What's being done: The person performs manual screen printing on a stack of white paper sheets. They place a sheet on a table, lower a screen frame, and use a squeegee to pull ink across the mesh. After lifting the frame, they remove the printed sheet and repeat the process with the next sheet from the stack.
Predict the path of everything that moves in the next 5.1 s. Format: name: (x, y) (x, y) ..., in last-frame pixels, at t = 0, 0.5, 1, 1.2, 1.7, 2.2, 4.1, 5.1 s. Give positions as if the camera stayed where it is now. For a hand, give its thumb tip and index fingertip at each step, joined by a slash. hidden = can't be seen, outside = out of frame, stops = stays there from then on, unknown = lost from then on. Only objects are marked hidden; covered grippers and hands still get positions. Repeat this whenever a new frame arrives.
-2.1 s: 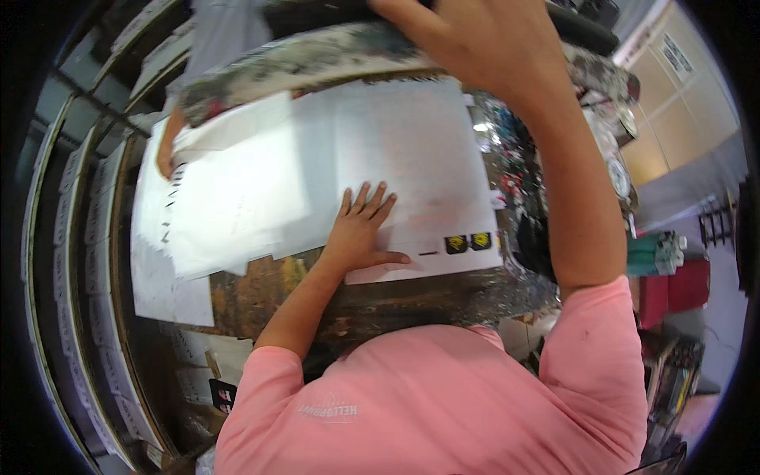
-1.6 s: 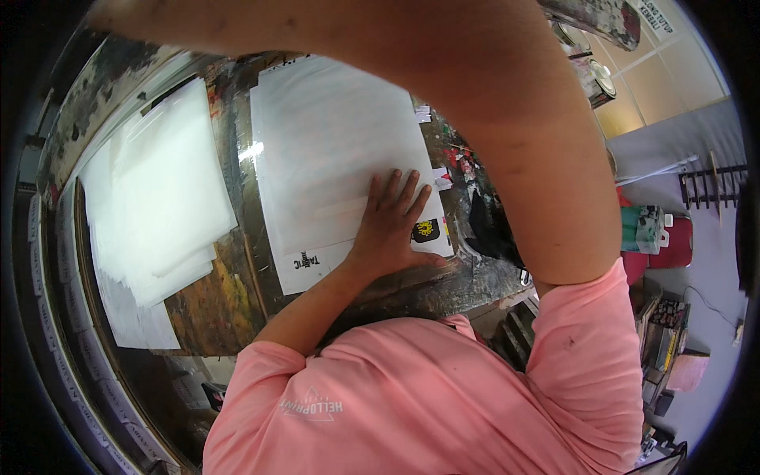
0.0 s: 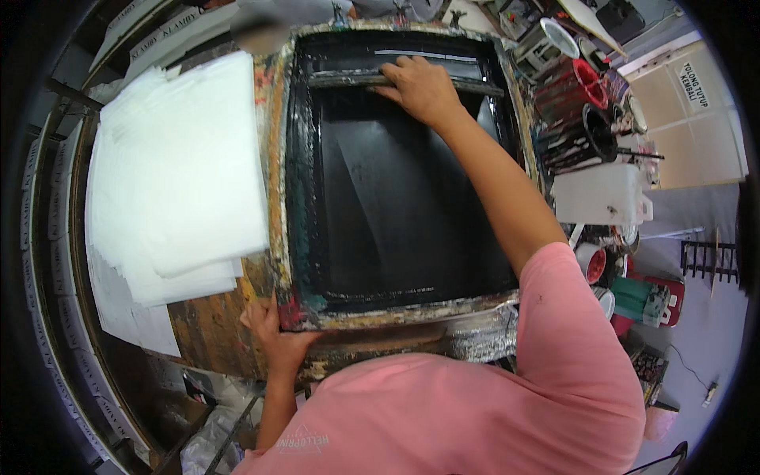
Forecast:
wooden screen printing frame: (401, 180) (409, 184) (437, 204) (448, 226) outside outside (133, 217) (432, 225)
ink-stained squeegee: (404, 82) (423, 268) (442, 285) (464, 277) hidden hidden hidden (446, 280)
white paper sheet: hidden hidden hidden hidden (397, 168) (292, 176) hidden hidden
left hand: (328, 329)/(279, 295) (319, 315)/(273, 284) (321, 313)/(264, 267) (224, 297)/(184, 245) (319, 72)/(316, 69) (178, 172)/(181, 177) (370, 274)/(309, 180) (300, 313)/(245, 257)
right hand: (378, 92)/(388, 75) (404, 279)/(408, 253) (407, 309)/(431, 289) (425, 297)/(468, 267) unknown

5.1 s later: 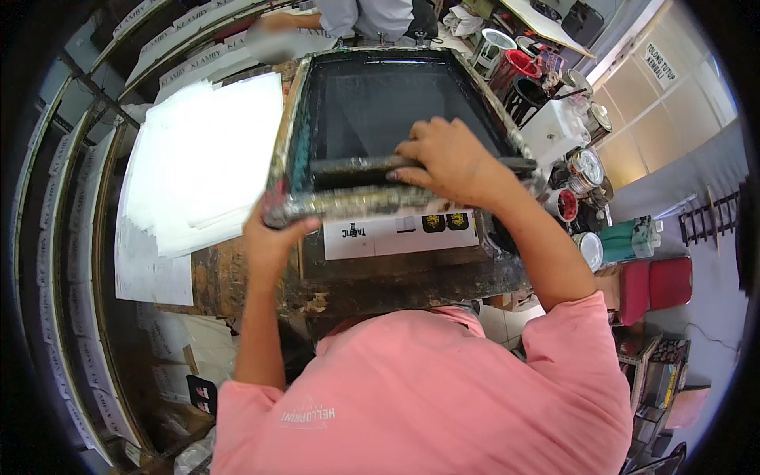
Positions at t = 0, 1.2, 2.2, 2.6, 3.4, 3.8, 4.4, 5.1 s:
wooden screen printing frame: (398, 133) (399, 147) (415, 107) (369, 31) (370, 39) (392, 65) (380, 141) (369, 125)
ink-stained squeegee: (413, 170) (389, 69) (430, 135) outside (427, 11) (441, 63) (403, 201) (394, 199)
white paper sheet: (402, 141) (402, 141) (402, 141) (388, 159) (302, 167) (241, 150) stops
left hand: (309, 209)/(273, 177) (329, 270)/(291, 237) (295, 168)/(253, 148) (302, 100)/(303, 101) (203, 140)/(204, 140) (267, 162)/(215, 121) (345, 234)/(294, 204) (350, 238)/(301, 205)
right hand: (395, 160)/(405, 141) (370, 76)/(375, 68) (405, 147)/(415, 120) outside (391, 18)/(422, 7) (388, 79)/(419, 58) (422, 218)/(414, 193) (426, 223)/(421, 194)

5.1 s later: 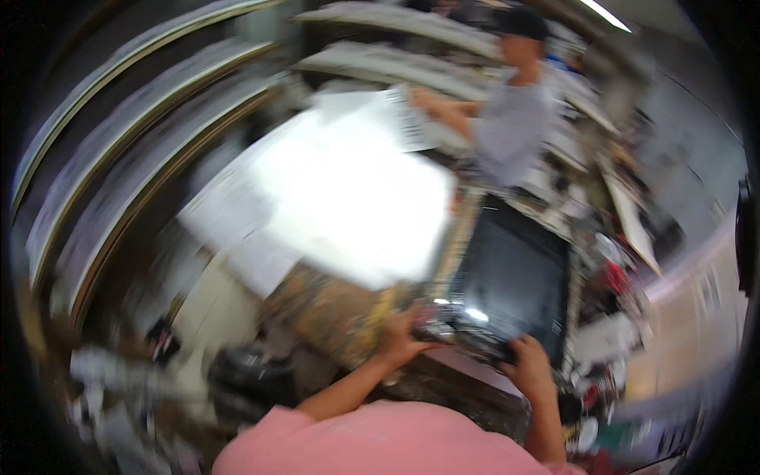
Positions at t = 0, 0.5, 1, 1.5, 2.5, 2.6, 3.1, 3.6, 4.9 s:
wooden screen printing frame: (508, 279) (516, 294) (517, 301) (518, 293) (503, 283) (503, 284) (509, 282) (503, 282) (514, 308)
ink-stained squeegee: (489, 338) (496, 346) (494, 348) (499, 351) (493, 341) (493, 342) (500, 339) (488, 341) (503, 349)
left hand: (440, 347)/(421, 300) (427, 340)/(409, 295) (423, 343)/(406, 301) (415, 344)/(395, 305) (443, 347)/(423, 296) (445, 346)/(425, 295) (449, 345)/(427, 293) (440, 349)/(416, 297) (409, 334)/(395, 296)
right hand: (500, 367)/(510, 346) (485, 369)/(497, 342) (488, 368)/(497, 346) (490, 372)/(499, 350) (507, 368)/(516, 351) (512, 367)/(517, 349) (520, 364)/(525, 344) (506, 370)/(515, 349) (575, 394)/(578, 394)

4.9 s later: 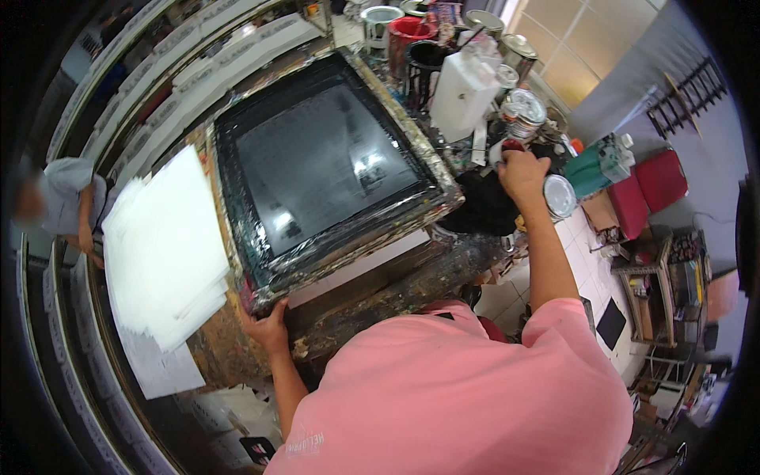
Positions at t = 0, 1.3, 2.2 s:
wooden screen printing frame: (327, 175) (297, 174) (305, 180)
tape roll with red core: (511, 152) (410, 246) (414, 242)
left hand: (284, 296)/(244, 286) (296, 285)/(237, 279) (281, 338)/(257, 337)
right hand: (502, 167)/(506, 162) (418, 276)/(413, 263) (422, 287)/(418, 281)

